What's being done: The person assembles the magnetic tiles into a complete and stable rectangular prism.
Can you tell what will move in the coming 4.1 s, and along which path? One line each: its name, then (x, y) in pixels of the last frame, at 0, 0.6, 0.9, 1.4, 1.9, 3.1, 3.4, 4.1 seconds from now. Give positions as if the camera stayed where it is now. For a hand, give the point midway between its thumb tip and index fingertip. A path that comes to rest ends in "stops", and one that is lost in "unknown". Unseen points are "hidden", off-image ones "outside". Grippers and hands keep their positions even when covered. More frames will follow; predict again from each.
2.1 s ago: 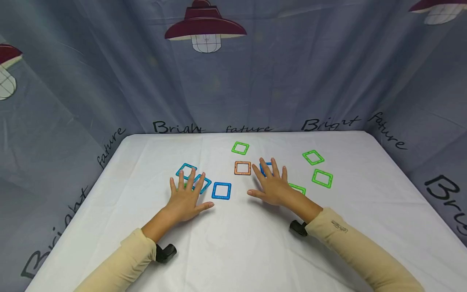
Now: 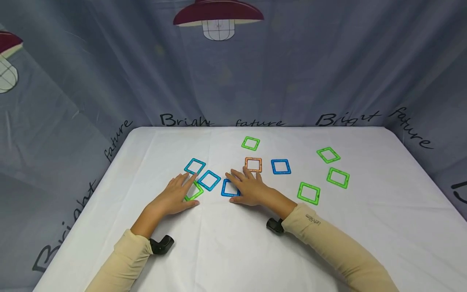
green square magnetic tile: (193, 191) (193, 191) (196, 194) (205, 195) (218, 193) (231, 200) (231, 199) (233, 192)
dark blue square magnetic tile: (231, 187) (231, 187) (233, 188) (239, 190) hidden (253, 199) (254, 199) (252, 192)
light blue square magnetic tile: (209, 180) (209, 180) (209, 180) (213, 177) (219, 171) stops
left hand: (203, 188) (201, 189) (203, 192) (213, 193) (226, 191) (240, 201) (240, 199) (241, 189)
right hand: (233, 187) (235, 188) (238, 189) (244, 191) unknown

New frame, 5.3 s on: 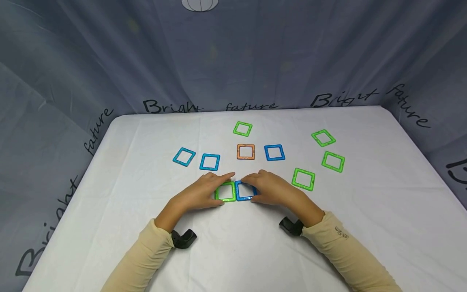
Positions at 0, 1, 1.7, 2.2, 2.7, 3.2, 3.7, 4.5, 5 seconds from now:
left hand: (235, 189) (235, 193) (235, 193) (212, 166) (196, 160) (193, 159) (193, 158) (197, 161) (199, 164)

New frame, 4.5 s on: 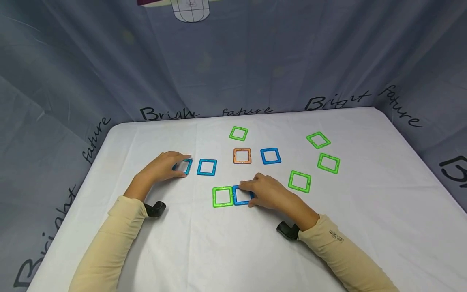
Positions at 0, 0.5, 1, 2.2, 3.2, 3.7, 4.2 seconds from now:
light blue square magnetic tile: (182, 166) (183, 170) (187, 176) (201, 190) (210, 193) stops
left hand: (194, 166) (196, 168) (200, 176) (211, 191) (218, 196) stops

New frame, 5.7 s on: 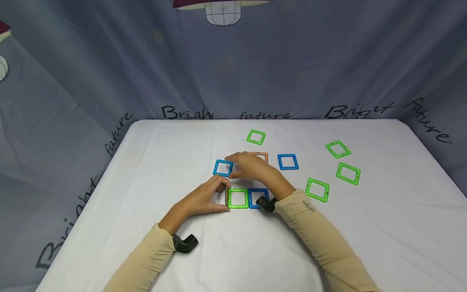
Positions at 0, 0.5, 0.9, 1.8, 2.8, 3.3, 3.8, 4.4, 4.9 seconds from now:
light blue square magnetic tile: (223, 168) (223, 168) (223, 168) (224, 168) (230, 168) (236, 168) (239, 174) (238, 179) (236, 182)
right hand: (232, 169) (227, 168) (227, 170) (229, 169) (236, 170) (243, 168) (247, 172) (244, 176) (243, 179)

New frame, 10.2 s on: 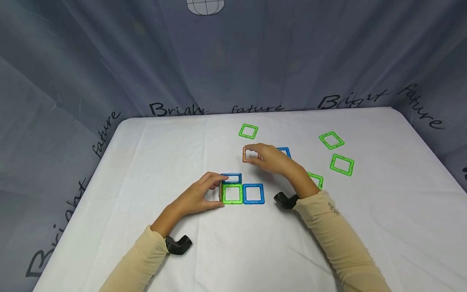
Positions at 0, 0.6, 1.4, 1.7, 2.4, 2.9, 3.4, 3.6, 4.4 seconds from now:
orange square magnetic tile: (252, 154) (251, 155) (251, 156) (252, 158) (245, 163) (241, 170) (234, 177) (232, 178) (229, 181)
right hand: (252, 154) (254, 155) (255, 156) (256, 158) (250, 166) (244, 171) (239, 179) (237, 180) (234, 183)

